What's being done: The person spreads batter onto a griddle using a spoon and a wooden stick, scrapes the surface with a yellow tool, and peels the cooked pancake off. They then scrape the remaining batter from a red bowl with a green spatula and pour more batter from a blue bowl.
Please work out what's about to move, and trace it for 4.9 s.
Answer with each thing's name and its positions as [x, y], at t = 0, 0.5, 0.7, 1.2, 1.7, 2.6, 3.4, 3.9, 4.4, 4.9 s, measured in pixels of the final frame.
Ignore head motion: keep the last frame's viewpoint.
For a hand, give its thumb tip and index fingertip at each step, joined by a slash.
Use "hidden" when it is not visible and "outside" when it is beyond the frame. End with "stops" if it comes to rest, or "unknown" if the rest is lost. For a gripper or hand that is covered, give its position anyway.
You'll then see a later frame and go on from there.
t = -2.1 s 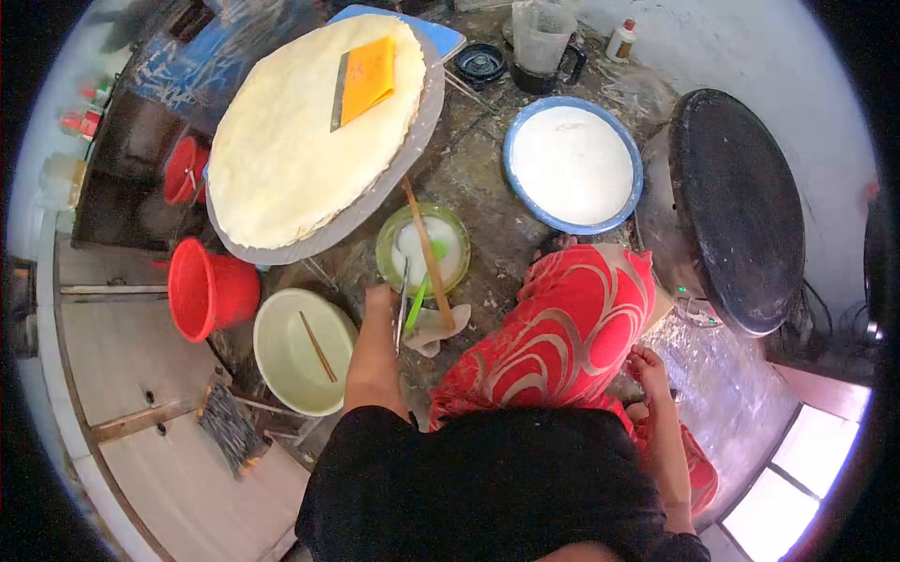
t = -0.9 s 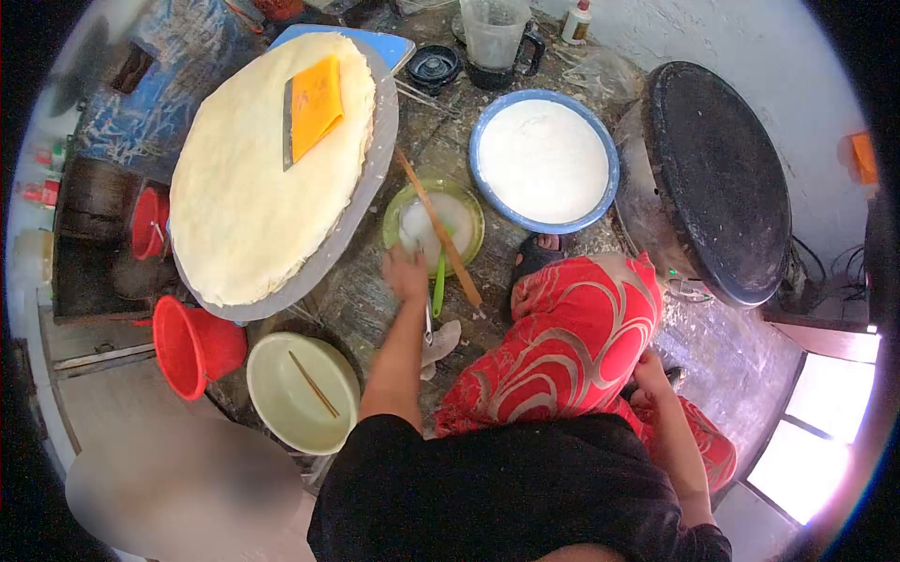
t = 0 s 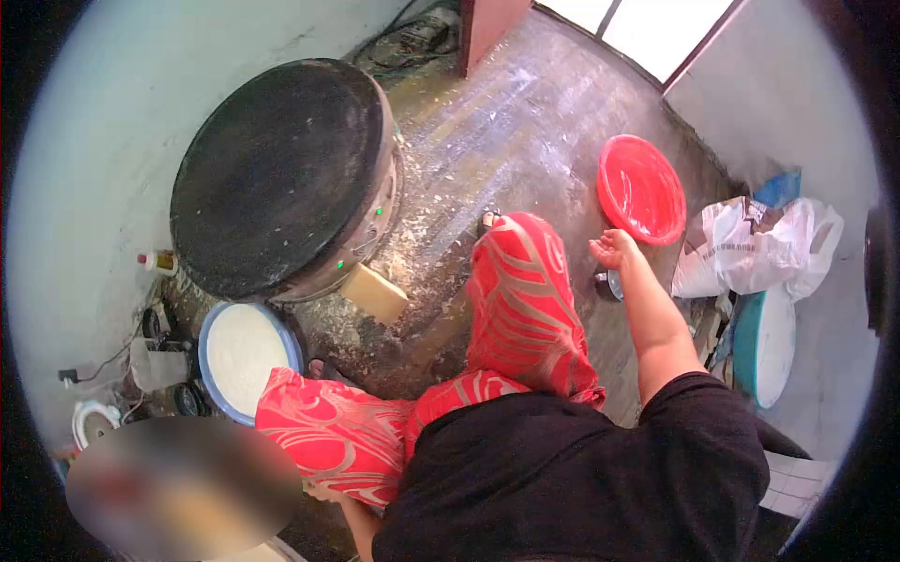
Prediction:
wide red plastic basin: [641, 190] [638, 195] [645, 192] [605, 122] [445, 36] [188, 345] [157, 431] [158, 425] [146, 434] [145, 435]
green spatula: hidden hidden [310, 458] [320, 458] [329, 474] [298, 395] [315, 421] [299, 357] [160, 381] [192, 333]
left hand: [312, 463]/[306, 468] [320, 474]/[315, 477] [331, 468]/[318, 473] [347, 470]/[334, 474] [341, 494]/[346, 492] [256, 506]/[298, 478] [287, 464]/[272, 452] [291, 453]/[260, 450] [271, 466]/[245, 451] [263, 464]/[240, 451]
right hand: [606, 228]/[599, 233] [627, 217]/[616, 219] [647, 212]/[638, 212] [645, 167]/[637, 165] [567, 107]/[547, 104] [309, 330]/[297, 322] [331, 475]/[332, 473] [342, 435]/[328, 419] [226, 413]/[170, 418] [271, 369]/[218, 370]

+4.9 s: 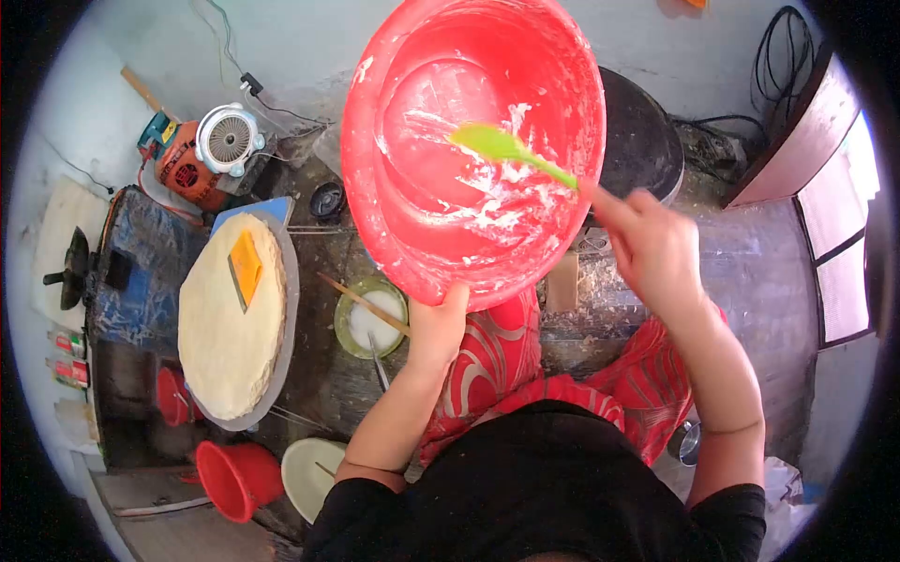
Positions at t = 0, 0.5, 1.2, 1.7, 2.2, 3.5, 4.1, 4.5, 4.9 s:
wide red plastic basin: [472, 150] [484, 151] [475, 154] [484, 156] [481, 157] [465, 164] stops
green spatula: [532, 160] [551, 175] [559, 204] [579, 175] [597, 198] [553, 232] [595, 219] [598, 215] [544, 233]
left hand: [462, 278]/[446, 254] [462, 281]/[448, 256] [461, 296]/[446, 269] [464, 300]/[448, 273] [462, 303]/[446, 278] stops
right hand: [612, 231]/[589, 194] [619, 234]/[601, 204] [614, 256]/[597, 227] [626, 241]/[609, 201] [640, 251]/[627, 226] [615, 281]/[593, 253] [637, 283]/[623, 256] [634, 283]/[625, 254] [614, 280]/[594, 254]

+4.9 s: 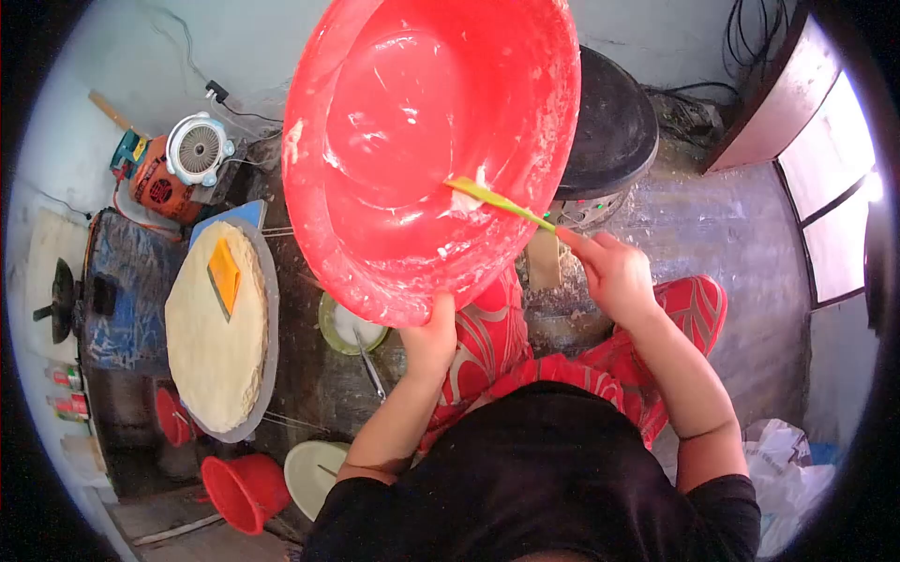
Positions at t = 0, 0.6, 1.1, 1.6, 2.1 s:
wide red plastic basin: [430, 148] [441, 149] [282, 154] [217, 195] [246, 188]
green spatula: [517, 209] [480, 270] [399, 115] [366, 112] [357, 184]
left hand: [438, 289]/[423, 269] [449, 282]/[425, 256] [338, 254]/[317, 240] [282, 278]/[258, 268] [312, 285]/[282, 274]
right hand: [596, 253]/[572, 228] [539, 292]/[522, 280] [469, 163]/[454, 141] [425, 144]/[411, 125] [408, 201]/[398, 188]

